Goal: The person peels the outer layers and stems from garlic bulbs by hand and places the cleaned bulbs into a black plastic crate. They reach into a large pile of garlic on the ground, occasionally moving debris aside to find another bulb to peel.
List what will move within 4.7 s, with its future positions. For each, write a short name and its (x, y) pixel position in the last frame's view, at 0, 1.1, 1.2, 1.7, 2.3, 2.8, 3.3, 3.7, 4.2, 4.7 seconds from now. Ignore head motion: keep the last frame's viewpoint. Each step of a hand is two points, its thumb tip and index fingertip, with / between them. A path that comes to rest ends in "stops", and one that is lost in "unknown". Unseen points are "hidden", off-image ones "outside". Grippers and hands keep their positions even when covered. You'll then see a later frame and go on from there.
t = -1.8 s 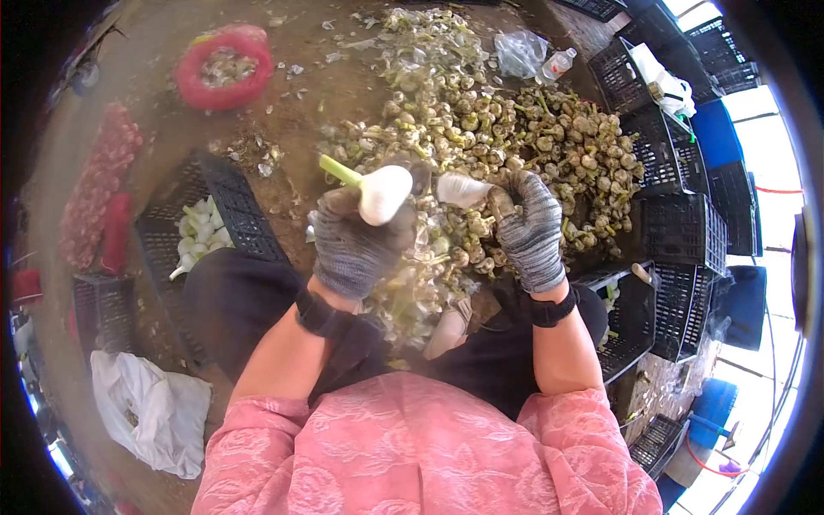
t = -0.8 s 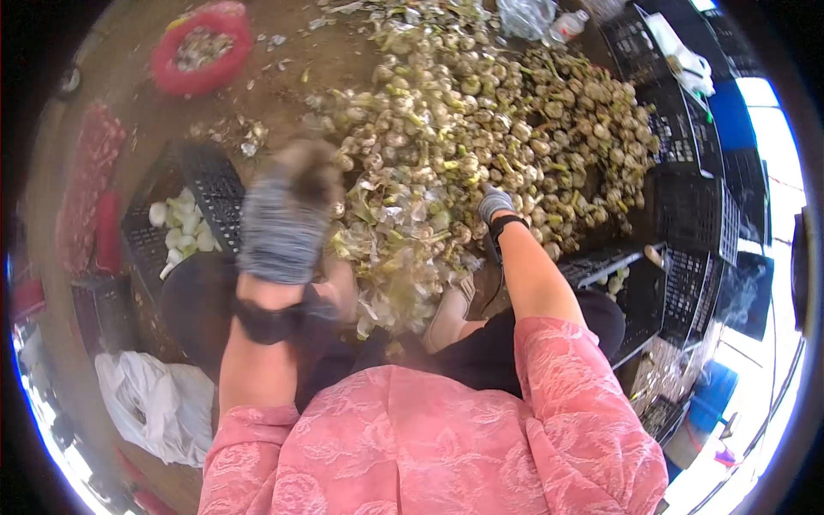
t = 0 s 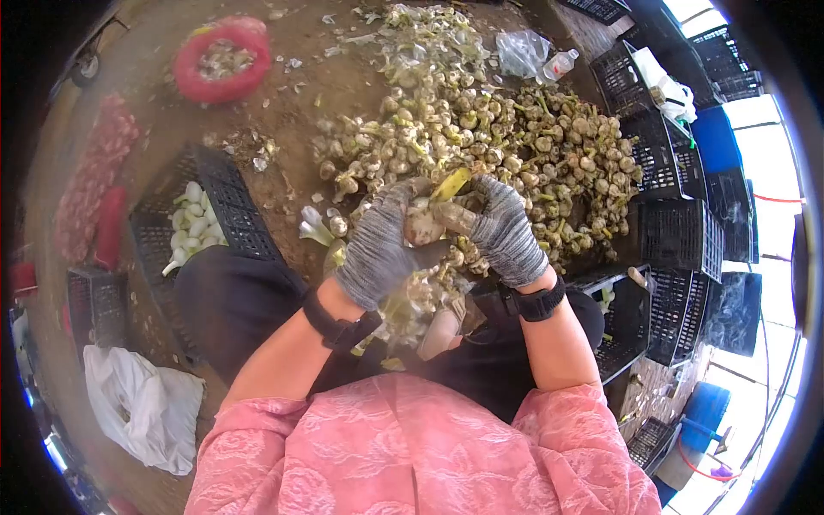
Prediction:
garlic bulb with stem: (425, 221) (408, 198) (408, 197) (408, 210) (438, 209) (418, 204) (416, 212) (411, 201) (333, 195) hidden
left hand: (449, 247)/(430, 181) (387, 184)/(424, 194) (385, 179)/(420, 185) (393, 239)/(394, 201) (437, 250)/(443, 197) (432, 239)/(422, 193) (404, 229)/(426, 200) (397, 200)/(410, 183) (297, 174)/(311, 166) (151, 171)/(162, 146)
right hand: (441, 213)/(445, 187) (468, 219)/(465, 194) (470, 216)/(465, 190) (516, 175)/(494, 170) (427, 224)/(427, 193) (436, 209)/(439, 191) (474, 195)/(466, 178) (455, 213)/(452, 194) (466, 240)/(461, 226) (452, 251)/(463, 236)

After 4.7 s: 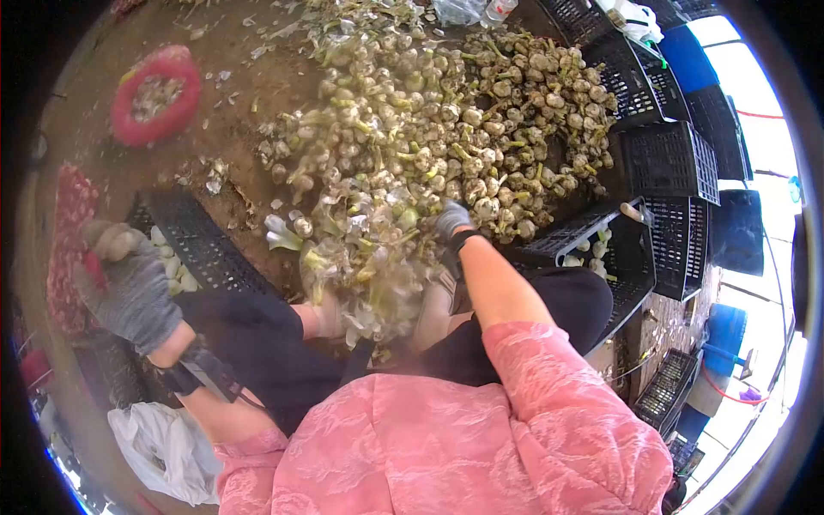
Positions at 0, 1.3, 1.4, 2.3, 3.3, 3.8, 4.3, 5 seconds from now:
garlic bulb with stem: hidden (353, 204) (352, 202) (326, 193) (336, 218) (318, 201) (318, 194) (328, 205)
left hand: (82, 268)/(84, 239) (385, 238)/(342, 169) (378, 226)/(327, 168) (291, 181)/(341, 170) (347, 258)/(338, 196) (349, 233)/(301, 163) (352, 228)/(308, 161) (351, 248)/(314, 170)
right hand: (428, 221)/(437, 203) (371, 192)/(370, 176) (361, 193)/(363, 182) (381, 191)/(369, 171) (480, 116)/(446, 104) (387, 283)/(385, 258) (374, 244)/(377, 195) (380, 202)/(377, 177)

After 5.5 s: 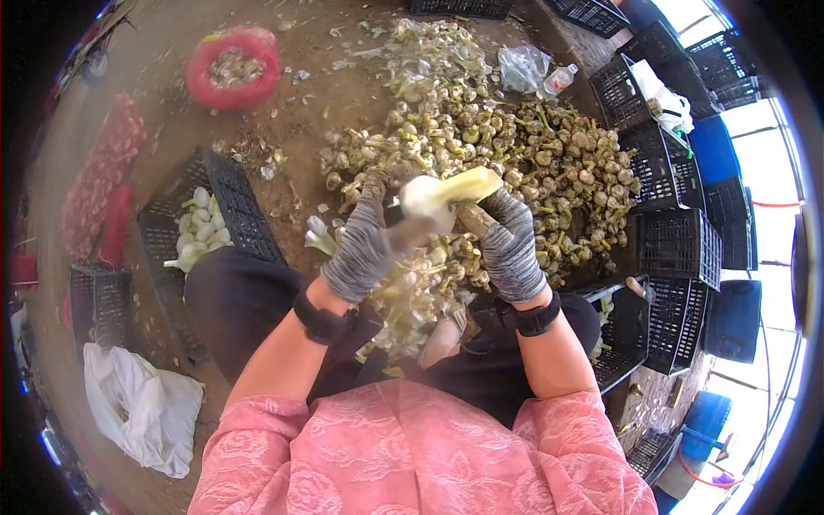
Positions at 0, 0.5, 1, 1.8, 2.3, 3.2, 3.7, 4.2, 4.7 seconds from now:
garlic bulb with stem: (426, 202) (410, 187) (422, 224) (389, 216) (379, 218) (380, 233) (430, 209) (426, 239) (444, 207)
left hand: (435, 230)/(424, 191) (410, 203)/(412, 171) (408, 239)/(432, 202) (345, 182)/(397, 184) (361, 182)/(393, 174) (358, 200)/(386, 190) (419, 208)/(431, 193) (429, 219)/(433, 217) (433, 230)/(424, 207)
right hand: (465, 208)/(458, 189) (464, 222)/(448, 210) (526, 197)/(491, 189) (462, 223)/(448, 186) (477, 211)/(456, 193) (432, 286)/(419, 243) (433, 235)/(453, 198) (454, 203)/(443, 216) (480, 200)/(466, 204)

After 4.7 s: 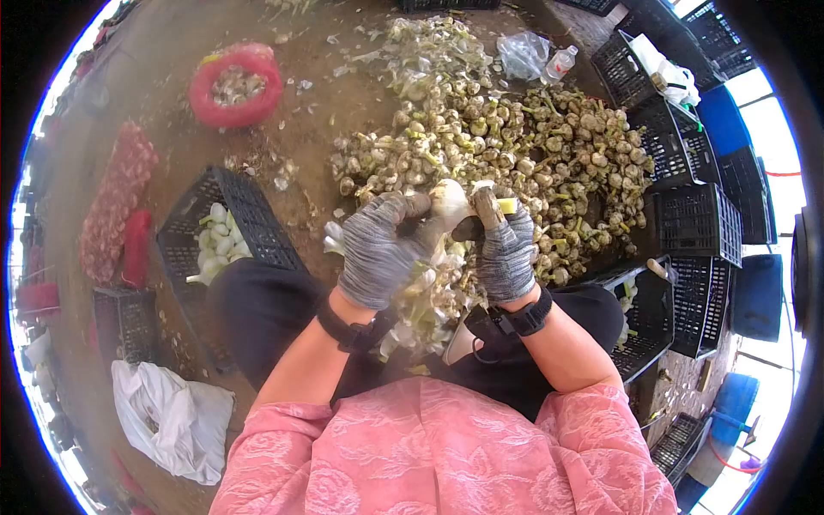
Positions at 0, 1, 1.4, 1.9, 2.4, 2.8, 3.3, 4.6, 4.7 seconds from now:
garlic bulb with stem: (448, 203) (447, 200) (420, 210) (431, 208) (429, 200) (417, 203) (306, 186) hidden hidden
left hand: (440, 227)/(429, 204) (388, 185)/(398, 184) (381, 175)/(393, 177) (424, 214)/(414, 194) (414, 216)/(401, 197) (379, 193)/(385, 190) (420, 214)/(417, 216) (415, 228)/(411, 210) (416, 227)/(412, 209)
right hand: (483, 193)/(471, 198) (492, 197)/(481, 196) (466, 207)/(451, 200) (478, 192)/(430, 191) (470, 191)/(427, 191) (467, 177)/(432, 172) (324, 184)/(330, 152) (520, 214)/(532, 211) (501, 221)/(513, 219)

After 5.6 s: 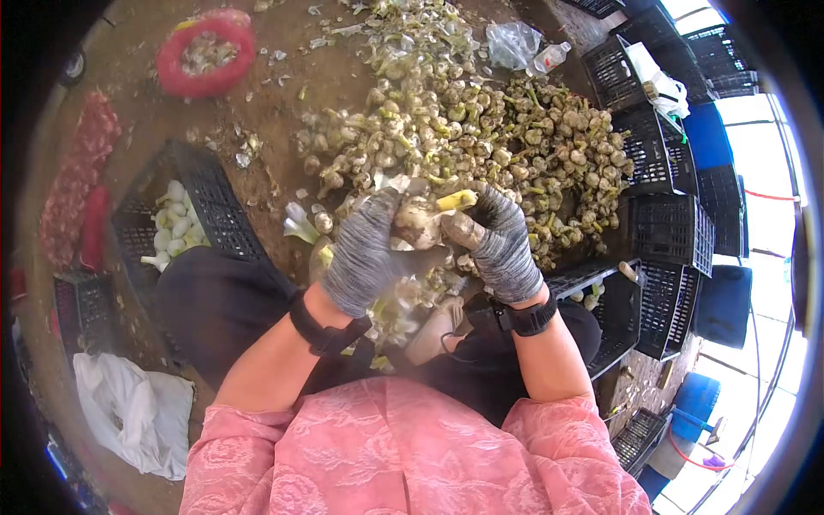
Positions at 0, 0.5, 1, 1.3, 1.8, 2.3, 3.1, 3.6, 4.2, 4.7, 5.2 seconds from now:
garlic bulb with stem: (418, 221) (425, 236) (417, 202) (416, 209) (413, 201) (420, 203) (418, 214) (469, 208) hidden hidden hidden
garlic bulb with stem: hidden hidden hidden hidden hidden hidden hidden hidden hidden (450, 190) (439, 237)
left hand: (445, 256)/(423, 187) (422, 241)/(442, 218) (409, 221)/(412, 192) (425, 234)/(419, 195) (429, 236)/(411, 171) (434, 233)/(418, 171) (406, 204)/(408, 180) (409, 198)/(417, 202) (399, 193)/(403, 188) (413, 210)/(407, 177) (464, 265)/(454, 207)
right hand: (449, 223)/(448, 195) (462, 227)/(463, 204) (471, 218)/(460, 202) (502, 205)/(487, 193) (450, 247)/(448, 225) (449, 244)/(451, 207) (445, 231)/(433, 210) (504, 227)/(496, 208) (471, 250)/(481, 244) (453, 189)/(449, 184) (454, 234)/(464, 207)

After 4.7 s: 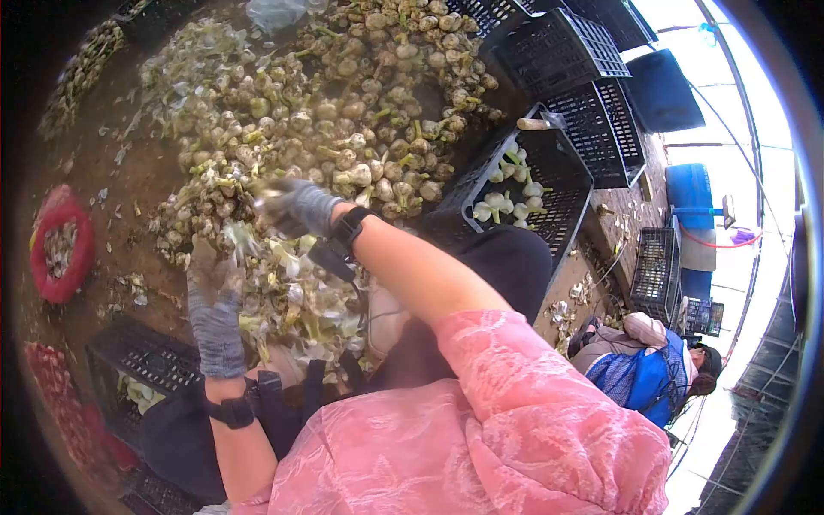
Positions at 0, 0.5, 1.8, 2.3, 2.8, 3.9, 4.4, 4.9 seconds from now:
garlic bulb with stem: (268, 206) (236, 310) (205, 308) (230, 313) (212, 311) (243, 294) stops
left hand: (228, 276)/(207, 249) (275, 316)/(220, 278) (241, 324)/(191, 284) (239, 366)/(206, 281) (241, 346)/(190, 280) (228, 312)/(212, 286) (229, 302)/(219, 286) (233, 312)/(222, 287)
right hand: (265, 207)/(269, 197) (237, 303)/(240, 257) (258, 278)/(238, 265) (296, 200)/(273, 204) (291, 286)/(276, 254) (283, 282)/(219, 261) (286, 289)/(226, 271) (281, 290)/(226, 268)

